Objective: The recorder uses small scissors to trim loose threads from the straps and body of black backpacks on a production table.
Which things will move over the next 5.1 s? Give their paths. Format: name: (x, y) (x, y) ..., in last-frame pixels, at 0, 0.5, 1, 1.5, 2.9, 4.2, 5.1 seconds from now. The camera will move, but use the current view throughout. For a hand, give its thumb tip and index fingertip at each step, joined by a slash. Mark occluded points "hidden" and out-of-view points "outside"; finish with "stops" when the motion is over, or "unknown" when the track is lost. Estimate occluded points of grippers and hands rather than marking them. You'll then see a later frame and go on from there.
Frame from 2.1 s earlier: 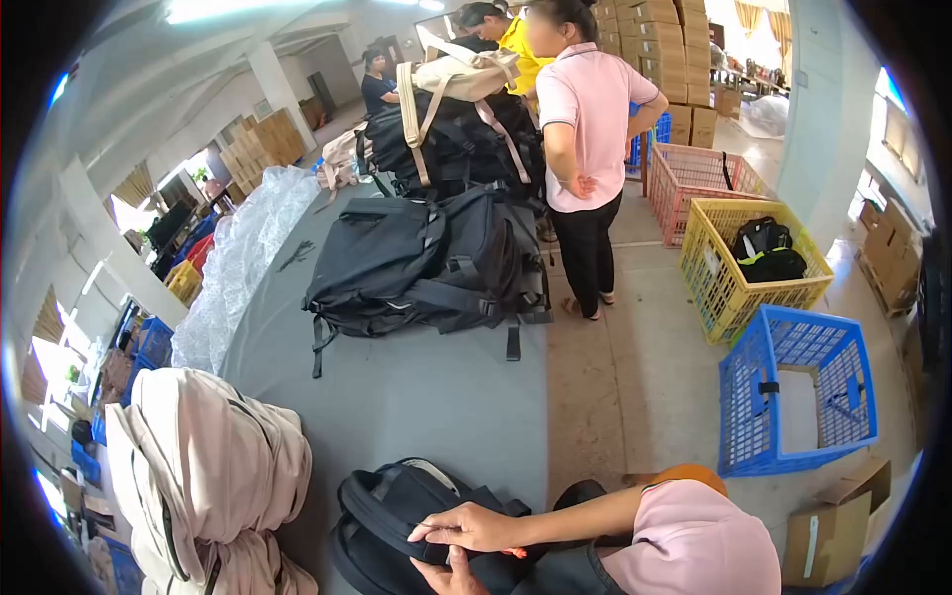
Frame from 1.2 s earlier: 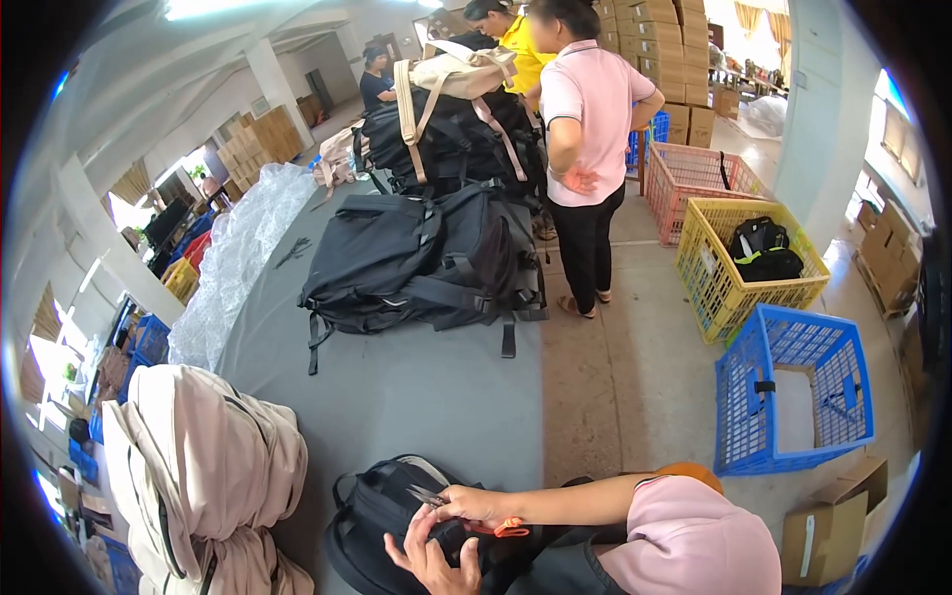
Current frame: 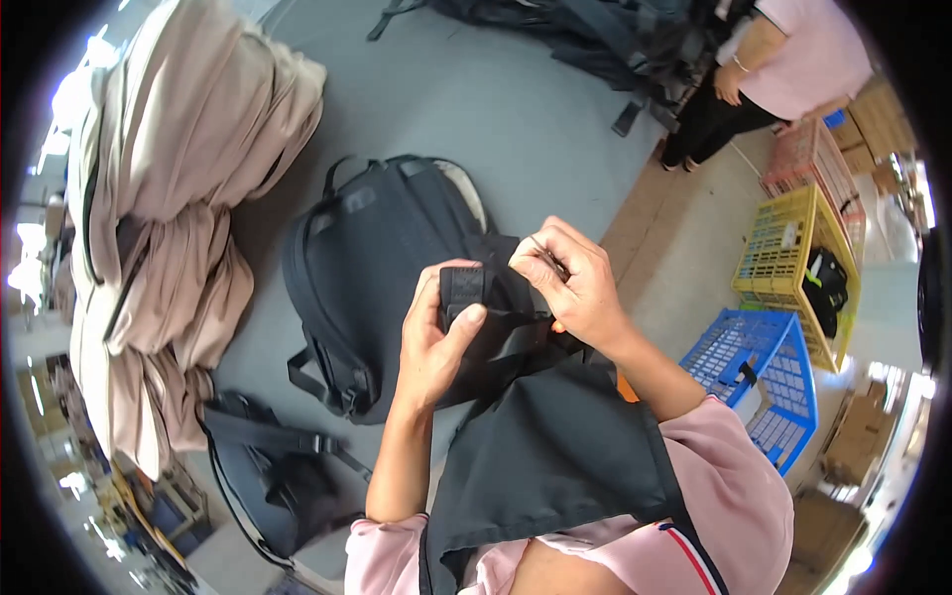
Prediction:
small thread scissors with orange cord: (550, 260) (502, 274) (507, 279) (535, 254) (520, 257) (512, 277) (485, 281)
black backpack: (394, 290) (385, 293) (384, 292) (412, 285) (406, 285) (397, 267) (391, 273)
left hand: (485, 307)/(475, 275) (485, 308)/(473, 274) (490, 310)/(475, 274) (467, 341)/(441, 328) (528, 347)/(509, 325) (502, 321)/(483, 294) (497, 321)/(484, 298)
right hand: (515, 264)/(526, 258) (500, 286)/(503, 263) (510, 288)/(509, 268) (512, 268)/(527, 249) (479, 283)/(473, 257) (482, 281)/(499, 273) (478, 287)/(487, 274)

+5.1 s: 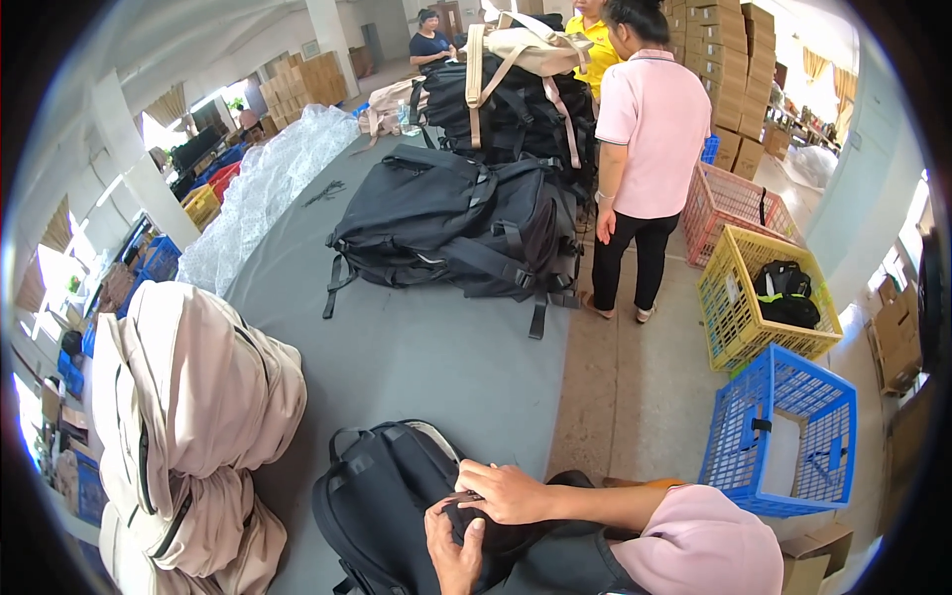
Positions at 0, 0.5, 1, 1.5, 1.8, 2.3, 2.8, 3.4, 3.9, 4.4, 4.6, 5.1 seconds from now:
small thread scissors with orange cord: (467, 497) (467, 489) (470, 487) (474, 500) (466, 505) (470, 499) (477, 504) (484, 510) (536, 500) (549, 501) (535, 487) (529, 414)
black backpack: (399, 509) (404, 499) (409, 512) (397, 528) (396, 528) (395, 508) (414, 502) (423, 516) (416, 538) (425, 534) (423, 529) (423, 488)
left hand: (482, 520)/(469, 508) (480, 517)/(463, 503) (473, 518)/(458, 500) (463, 524)/(455, 506) (470, 525)/(462, 507) (470, 519)/(461, 502) (431, 544)/(430, 552) (488, 539)/(479, 519) (507, 539)/(484, 510) (496, 564)/(467, 538) (503, 565)/(465, 538) (507, 470)/(468, 446)
right hand: (463, 502)/(466, 492) (460, 500)/(468, 489) (460, 499)/(461, 483) (482, 503)/(470, 490) (480, 504)/(461, 496) (478, 501)/(465, 492) (476, 497)/(483, 493) (470, 522)/(480, 520) (511, 510)/(506, 516) (535, 494)/(526, 512) (514, 494)/(511, 499) (509, 441)/(501, 422)

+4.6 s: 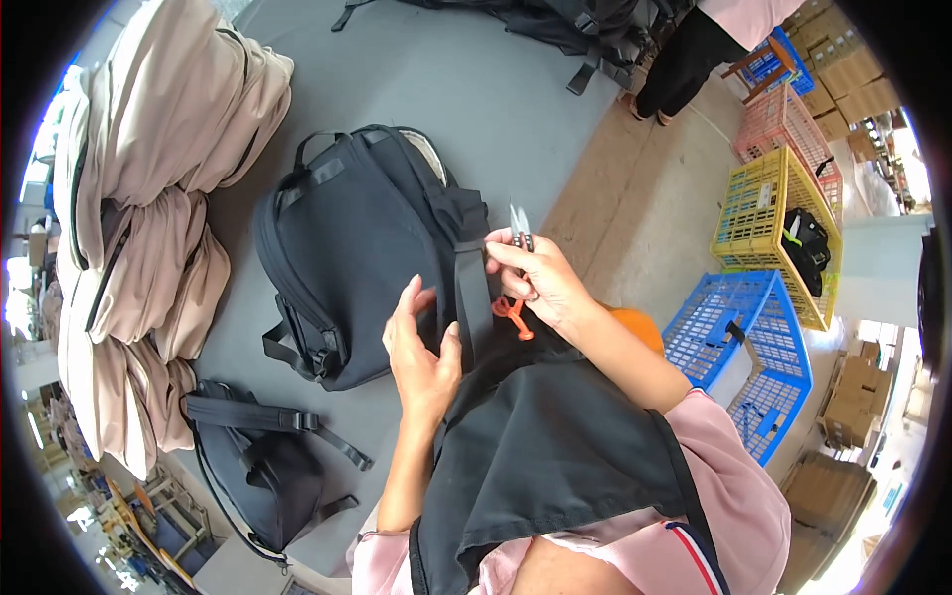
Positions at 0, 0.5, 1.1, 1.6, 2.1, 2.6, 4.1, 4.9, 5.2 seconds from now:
small thread scissors with orange cord: (522, 238) (544, 148) (545, 126) (512, 106) (517, 26) (517, 55) (544, 67) stops
black backpack: (369, 256) (384, 207) (401, 166) (396, 176) (416, 113) (410, 108) (409, 115) (401, 124) (398, 128)
left hand: (452, 333)/(417, 281) (491, 215)/(454, 171) (500, 127)/(482, 142) (485, 170)/(466, 155) (491, 52)/(504, 57) (494, 57)/(506, 64) (499, 67)/(509, 75) (497, 77)/(506, 85) (495, 79)/(505, 87)
right hand: (495, 236)/(487, 245) (510, 168)/(506, 147) (522, 142)/(508, 120) (497, 109)/(486, 117) (493, 25)/(490, 22) (523, 63)/(520, 43) (536, 77)/(533, 60) stops

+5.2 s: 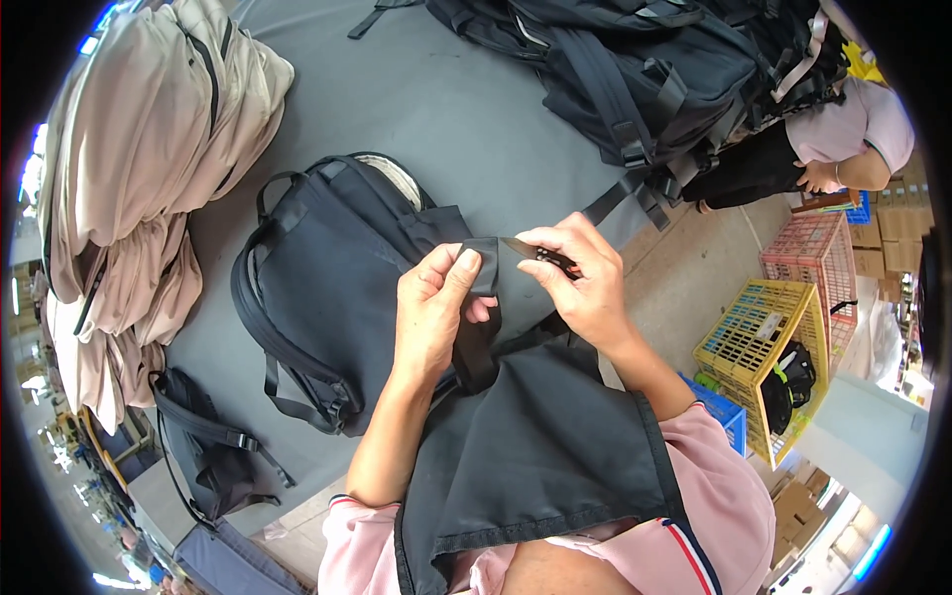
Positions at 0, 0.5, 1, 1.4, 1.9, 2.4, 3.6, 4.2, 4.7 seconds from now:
small thread scissors with orange cord: (540, 254) (558, 232) (490, 284) (492, 286) (524, 274) (461, 227) (419, 281) hidden (710, 45)
black backpack: (345, 292) (344, 296) (342, 300) (352, 294) (346, 291) (341, 311) (222, 287) outside outside
left hand: (475, 252)/(490, 254) (506, 274)/(509, 283) (392, 235)/(347, 237) (249, 267)/(247, 243) (216, 242)/(217, 197) (245, 324)/(198, 317) (253, 366)/(246, 338) outside (477, 214)/(469, 195)
right hand: (526, 262)/(531, 239) (539, 244)/(546, 221) (474, 296)/(473, 277) (483, 294)/(476, 276) (503, 293)/(502, 290) (439, 232)/(435, 229) (427, 279)/(384, 209) unknown

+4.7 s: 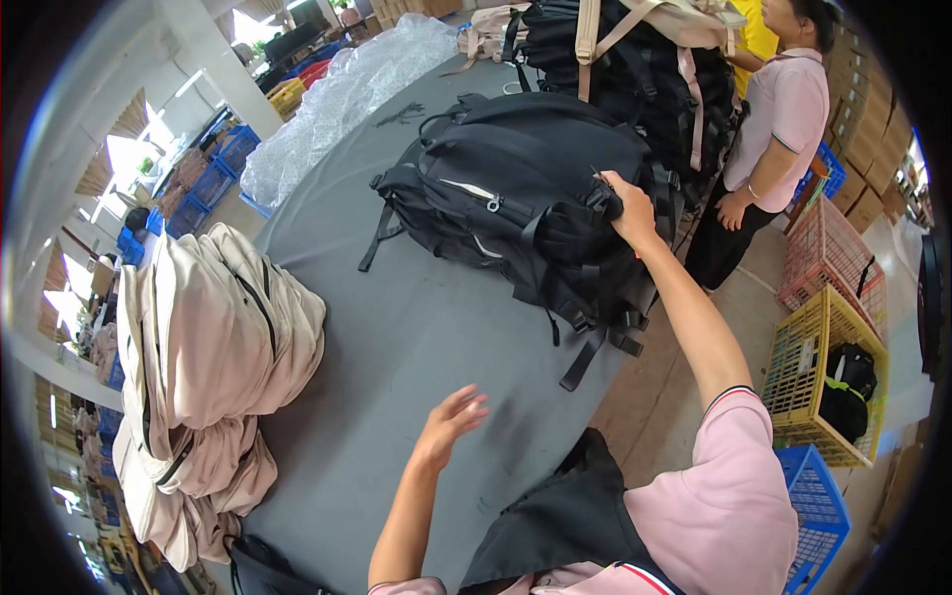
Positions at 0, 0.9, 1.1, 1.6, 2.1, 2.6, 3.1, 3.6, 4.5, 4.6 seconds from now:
small thread scissors with orange cord: (602, 181) (646, 171) (662, 125) (611, 114) (630, 126) (635, 107) (625, 212) (617, 228) (641, 197) (655, 169)
black backpack: (521, 176) (538, 168) (533, 160) (526, 189) (528, 187) (537, 161) (537, 166) stops
left hand: (477, 404)/(472, 389) (440, 492)/(427, 475) (438, 490)/(424, 474) (440, 486)/(429, 473) (440, 487)/(430, 475) (438, 487)/(428, 474) (436, 497)/(422, 477) stops
right hand: (605, 193)/(599, 174) (633, 169)/(624, 167) (649, 123)/(641, 129) (611, 127)/(605, 125) (631, 142)/(634, 146) (633, 118)/(639, 104) (623, 207)/(624, 184) (623, 217)/(619, 199) (637, 197)/(633, 179) (652, 166)/(650, 151)

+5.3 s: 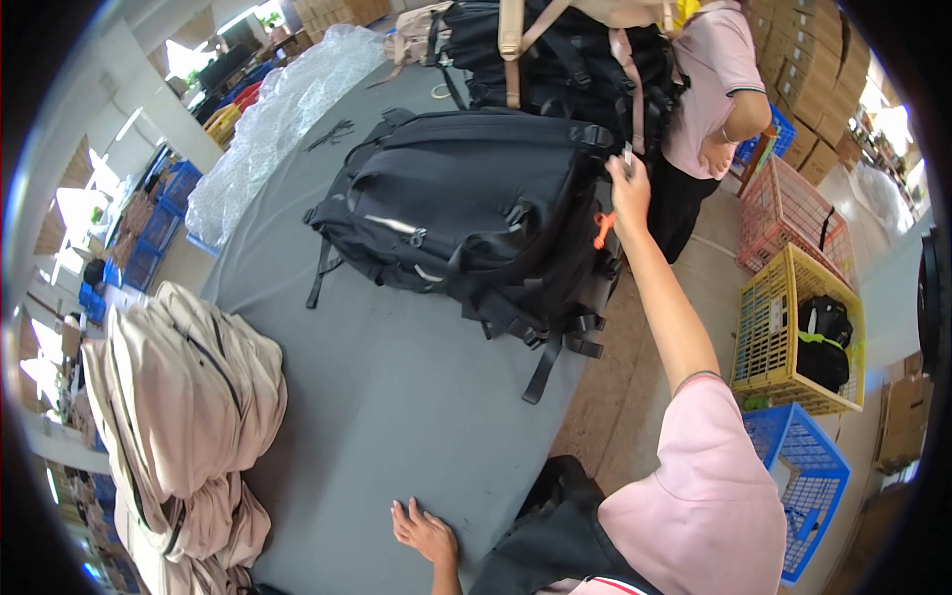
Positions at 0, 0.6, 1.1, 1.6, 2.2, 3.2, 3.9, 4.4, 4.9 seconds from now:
small thread scissors with orange cord: (628, 159) (467, 452) (443, 526) (352, 463) (388, 364) (341, 351) (344, 415) (357, 404) (354, 415)
black backpack: (461, 193) (409, 235) stops
black backpack: hidden outside outside (385, 557) (427, 506) (416, 487) (423, 484) (414, 484) (422, 483)
left hand: (426, 519)/(409, 505) (400, 527)/(371, 520) outside (477, 539)/(446, 528) (397, 553)/(373, 535) (348, 431)/(356, 422) (348, 422)/(355, 413) stops
right hand: (610, 159)/(616, 153) (455, 457)/(452, 457) (438, 534)/(438, 533) (339, 470)/(342, 465) (384, 376)/(385, 378) (334, 364)/(352, 373) (352, 410)/(345, 407) (363, 418)/(360, 410) (367, 415)/(348, 410)

